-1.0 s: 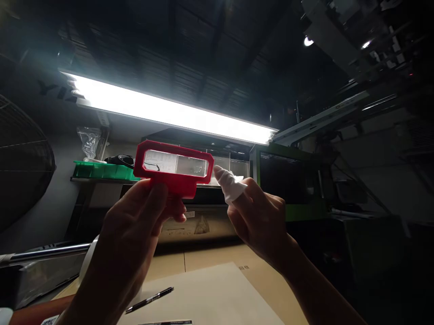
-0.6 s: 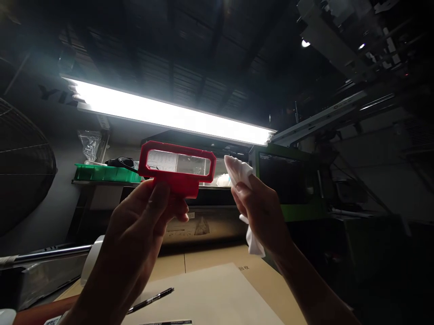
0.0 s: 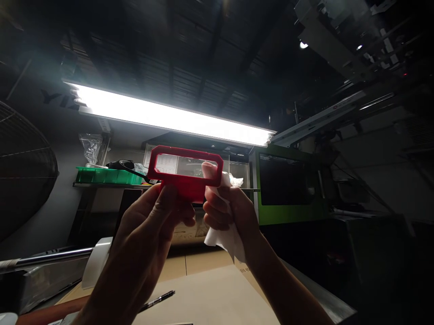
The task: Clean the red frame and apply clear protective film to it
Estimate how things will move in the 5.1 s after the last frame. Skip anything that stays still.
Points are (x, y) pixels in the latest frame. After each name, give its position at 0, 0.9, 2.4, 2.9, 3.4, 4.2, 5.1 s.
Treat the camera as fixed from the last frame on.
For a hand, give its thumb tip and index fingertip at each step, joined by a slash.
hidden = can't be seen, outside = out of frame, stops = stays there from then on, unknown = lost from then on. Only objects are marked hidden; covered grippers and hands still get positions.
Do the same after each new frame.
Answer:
red plastic frame with clear window: (185, 172) (181, 171) (120, 291) outside outside outside outside
white wiping cloth: (225, 226) (215, 231) (219, 302) (136, 324) (113, 324) outside outside
roll of clear protective film: (98, 263) (98, 263) (98, 263) (98, 263) (44, 273) (80, 265) (99, 262)
left hand: (177, 186)/(189, 193) (173, 186)/(185, 190) (98, 298)/(104, 301) outside (47, 312)/outside (92, 307)/(77, 319) (90, 308)/(74, 322)
right hand: (216, 189)/(213, 187) (215, 190)/(205, 182) (183, 268)/(200, 287) (113, 288)/(112, 297) (96, 290)/(99, 293) outside outside

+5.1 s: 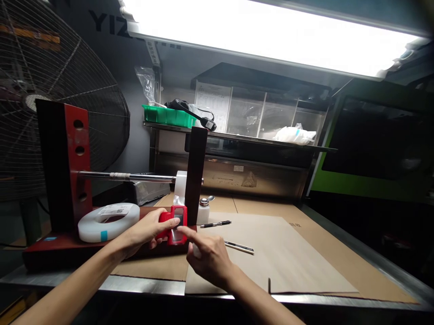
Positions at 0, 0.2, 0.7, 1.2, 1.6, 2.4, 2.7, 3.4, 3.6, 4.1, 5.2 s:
red plastic frame with clear window: (175, 226) (173, 225) (174, 226) (171, 227) (171, 227) (165, 248) (178, 248) (162, 225) (161, 221) (164, 219) (175, 220)
white wiping cloth: (197, 252) (227, 256) (233, 238) hidden hidden (250, 256) (221, 245) (200, 239) (206, 233) (199, 230) (202, 254)
slim metal craft knife: (237, 246) (237, 246) (225, 241) (198, 203) (190, 206) (226, 245) (230, 245) (240, 245) stops
left hand: (185, 218)/(173, 222) (184, 220)/(171, 223) (182, 218)/(171, 224) (173, 207)/(171, 220) (174, 207)/(172, 220) (175, 222)/(169, 236) (183, 243)/(165, 252) (157, 215)/(156, 215) (154, 211)/(155, 210) (157, 209)/(157, 209) (177, 209)/(167, 210)
right hand: (192, 250)/(179, 234) (197, 251)/(178, 235) (231, 247)/(231, 243) (205, 205)/(201, 205) (203, 206)/(197, 206) (221, 235)/(219, 240) (191, 235)/(190, 240) (175, 227)/(177, 228) (186, 202)/(188, 212) (183, 206)/(186, 209) (182, 237)/(185, 241)

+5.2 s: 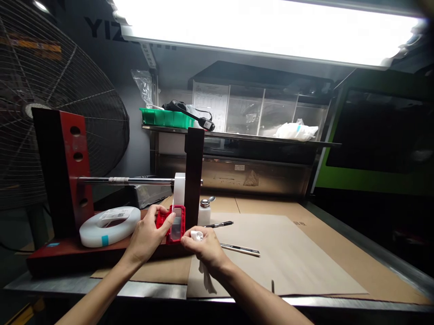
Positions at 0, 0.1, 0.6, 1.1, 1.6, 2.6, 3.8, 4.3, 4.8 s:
red plastic frame with clear window: (174, 223) (174, 223) (176, 223) (176, 222) (175, 223) (174, 223) (170, 224) (168, 225) (165, 230)
white wiping cloth: (202, 257) (202, 257) (203, 236) (193, 239) (202, 251) (198, 227) (223, 213) (229, 213) (234, 213)
slim metal craft knife: (239, 248) (239, 248) (239, 248) (239, 248) (239, 248) (239, 248) (208, 207) (192, 205) (194, 209)
left hand: (175, 212)/(166, 214) (175, 213)/(166, 214) (176, 214)/(168, 213) (175, 213)/(168, 214) (169, 211)/(167, 214) (165, 210)/(167, 210) (174, 207)/(166, 215) (172, 209)/(164, 216) (169, 212)/(161, 221)
right hand: (181, 241)/(184, 244) (182, 243)/(185, 246) (191, 234)/(186, 231) (184, 243)/(172, 241) (182, 242)/(171, 241) (195, 228)/(187, 213) (218, 216)/(214, 212) (201, 205)/(199, 208) (213, 213)/(206, 215)

